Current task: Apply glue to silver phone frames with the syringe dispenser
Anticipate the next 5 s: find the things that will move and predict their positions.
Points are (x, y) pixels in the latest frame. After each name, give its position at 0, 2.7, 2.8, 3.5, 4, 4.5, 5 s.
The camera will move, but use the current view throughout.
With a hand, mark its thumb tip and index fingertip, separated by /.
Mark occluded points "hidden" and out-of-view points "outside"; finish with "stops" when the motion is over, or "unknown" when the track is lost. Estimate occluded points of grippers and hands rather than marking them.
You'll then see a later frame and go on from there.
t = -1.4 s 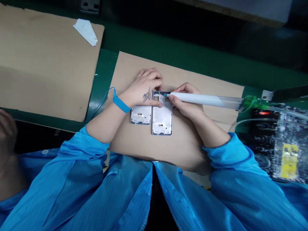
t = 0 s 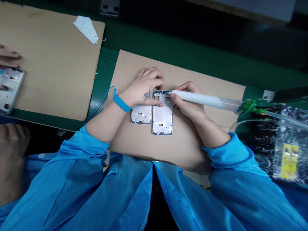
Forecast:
white glue syringe with green cap: (209, 101) (239, 86) (220, 90) (198, 94) (198, 94) (199, 93) (200, 92)
silver phone frame: (141, 112) (154, 103) (155, 107) (157, 109) stops
silver phone frame: (163, 113) (276, 71) stops
left hand: (163, 107)/(160, 93) (156, 92)/(151, 82) (157, 97)/(151, 86) (156, 101)/(154, 88) stops
right hand: (169, 93)/(177, 93) (203, 69)/(193, 67) (176, 85)/(174, 81) (159, 91)/(165, 87) stops

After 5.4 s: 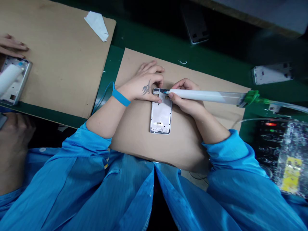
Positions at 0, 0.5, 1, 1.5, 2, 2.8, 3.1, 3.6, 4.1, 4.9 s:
white glue syringe with green cap: (209, 96) (213, 95) (213, 95) (212, 95) (210, 95) (213, 95) (214, 94) (198, 96) (225, 63) (239, 67)
silver phone frame: (161, 112) (161, 112) (161, 112) (161, 112) (161, 111) (161, 111) (161, 109) (179, 84) (209, 47) (209, 47)
silver phone frame: (196, 25) (196, 25) (196, 25) (196, 25) (196, 25) (196, 25) (196, 25) (196, 25) (266, 26) (251, 48)
left hand: (160, 103)/(159, 90) (160, 103)/(159, 90) (162, 104)/(159, 90) (161, 103)/(158, 90) (160, 102)/(158, 90) (160, 103)/(158, 90) (160, 103)/(158, 89) (156, 81)/(156, 76) (153, 82)/(151, 78) (151, 96)/(154, 77)
right hand: (166, 93)/(171, 90) (168, 93)/(174, 91) (166, 93)/(175, 90) (166, 92)/(175, 89) (168, 90)/(173, 88) (167, 91)/(175, 88) (172, 90)/(175, 88) (179, 78)/(182, 66) (226, 36)/(229, 38) (229, 64)/(260, 58)

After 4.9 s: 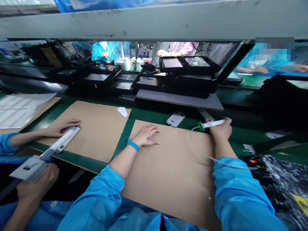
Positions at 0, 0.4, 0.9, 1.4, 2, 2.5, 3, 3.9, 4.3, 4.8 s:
white glue syringe with green cap: (213, 124) (222, 143) (210, 171) (212, 145) (190, 159) (204, 149) (206, 151) (199, 148) stops
silver phone frame: (207, 117) (209, 131) (194, 149) (171, 153) (163, 148) (167, 159) (170, 156) (168, 152) stops
left hand: (159, 144)/(159, 132) (163, 142)/(164, 130) (166, 145)/(166, 133) (167, 149)/(161, 137) (169, 150)/(161, 131) (170, 153)/(170, 142) (172, 154)/(167, 145) (173, 150)/(169, 144) stops
right hand: (205, 123)/(221, 119) (211, 136)/(232, 132) (196, 162)/(213, 150) (193, 136)/(189, 131) (175, 145)/(175, 137) (185, 138)/(177, 136) (181, 143)/(179, 144) (170, 144)/(175, 143) stops

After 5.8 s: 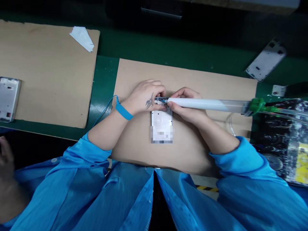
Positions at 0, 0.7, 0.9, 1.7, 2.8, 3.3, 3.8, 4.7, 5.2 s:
white glue syringe with green cap: (210, 105) (214, 103) (214, 103) (214, 103) (210, 103) (203, 116) (254, 72) (203, 57) (199, 68)
silver phone frame: (162, 121) (162, 120) (162, 120) (162, 120) (162, 120) (165, 124) (248, 53) outside outside
silver phone frame: (162, 10) (162, 10) (162, 10) (162, 10) (162, 10) (162, 10) (162, 10) (189, 33) (204, 45)
left hand: (165, 109)/(161, 100) (166, 110)/(161, 100) (166, 110)/(161, 100) (166, 112)/(162, 100) (167, 111)/(162, 99) (161, 90)/(157, 84) (152, 85)/(152, 77) (150, 90)/(152, 83) (150, 91)/(152, 85)
right hand: (163, 103)/(173, 100) (165, 102)/(175, 100) (166, 102)/(175, 100) (167, 101)/(175, 99) (164, 100)/(174, 98) (173, 102)/(171, 92) (257, 63)/(275, 55) (195, 51)/(214, 41) (194, 62)/(205, 48)

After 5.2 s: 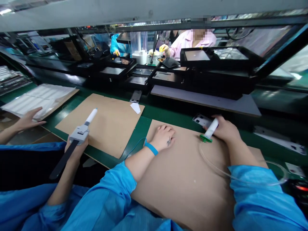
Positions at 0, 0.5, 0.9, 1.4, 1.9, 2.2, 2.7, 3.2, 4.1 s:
white glue syringe with green cap: (211, 130) (196, 157) (229, 155) (233, 156) (224, 158) (217, 157) (217, 156) (218, 156) (221, 156)
silver phone frame: (204, 122) (183, 152) (185, 163) (188, 161) (188, 156) (188, 156) (185, 155) stops
left hand: (173, 139)/(174, 135) (181, 143)/(177, 131) (181, 155)/(180, 141) (185, 157)/(179, 145) (186, 156)/(179, 144) stops
right hand: (206, 126)/(212, 119) (182, 146)/(189, 137) (209, 141)/(198, 140) (197, 144)/(196, 146) (189, 147)/(192, 146) (183, 147)/(188, 145) (183, 146)/(188, 145) (183, 147)/(189, 146) (183, 148)/(191, 147)

